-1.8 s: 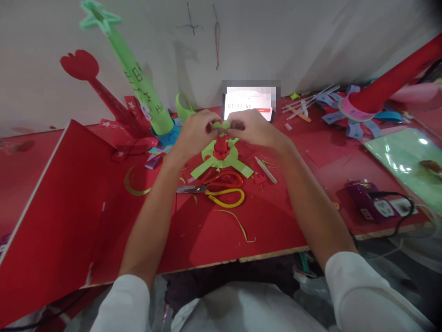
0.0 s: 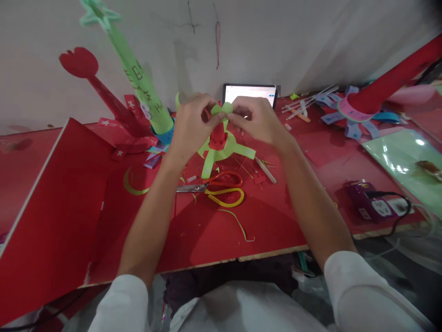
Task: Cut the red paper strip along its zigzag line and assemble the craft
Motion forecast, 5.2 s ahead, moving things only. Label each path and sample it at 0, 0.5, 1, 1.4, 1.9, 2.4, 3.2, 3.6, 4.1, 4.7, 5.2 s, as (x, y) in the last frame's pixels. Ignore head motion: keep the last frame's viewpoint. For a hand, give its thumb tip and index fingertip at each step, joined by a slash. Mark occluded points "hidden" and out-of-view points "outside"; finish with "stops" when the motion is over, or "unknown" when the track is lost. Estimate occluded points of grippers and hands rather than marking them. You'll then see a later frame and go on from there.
small green paper cutout: (222, 110) (219, 98) (221, 122) (220, 126) (220, 125) (221, 123) (220, 124) (221, 124) (221, 122) (234, 95) (252, 170)
red paper cone with green spoked base: (218, 138) (222, 138) (221, 148) (221, 149) (222, 149) (222, 149) (222, 149) (222, 149) (222, 147) stops
left hand: (227, 110)/(218, 114) (226, 100)/(210, 112) (228, 121)/(216, 127) (221, 131)/(219, 128) (221, 130)/(220, 127) (222, 128)/(222, 127) (222, 125)/(220, 128) (223, 126)/(220, 126) (224, 125)/(221, 118) (239, 103)/(226, 104) (216, 171)/(218, 168)
right hand: (220, 116)/(231, 122) (222, 108)/(228, 110) (221, 123)/(228, 127) (222, 130)/(229, 132) (220, 128)/(227, 129) (221, 126)/(229, 128) (223, 125)/(228, 128) (223, 125)/(228, 128) (223, 124)/(230, 126) (237, 99)/(244, 105) (264, 170)/(255, 182)

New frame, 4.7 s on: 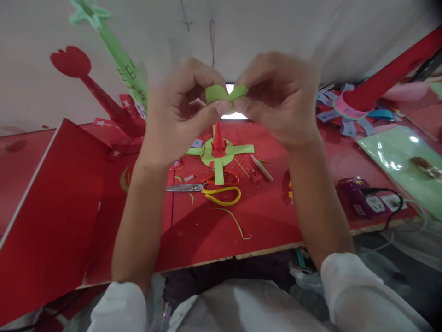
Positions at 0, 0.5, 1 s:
small green paper cutout: (226, 93) (246, 169) (247, 193)
left hand: (231, 101)/(219, 103) (212, 170)/(214, 167) (220, 203)/(217, 172)
right hand: (228, 97)/(236, 104) (258, 168)/(249, 181) (258, 197)/(248, 200)

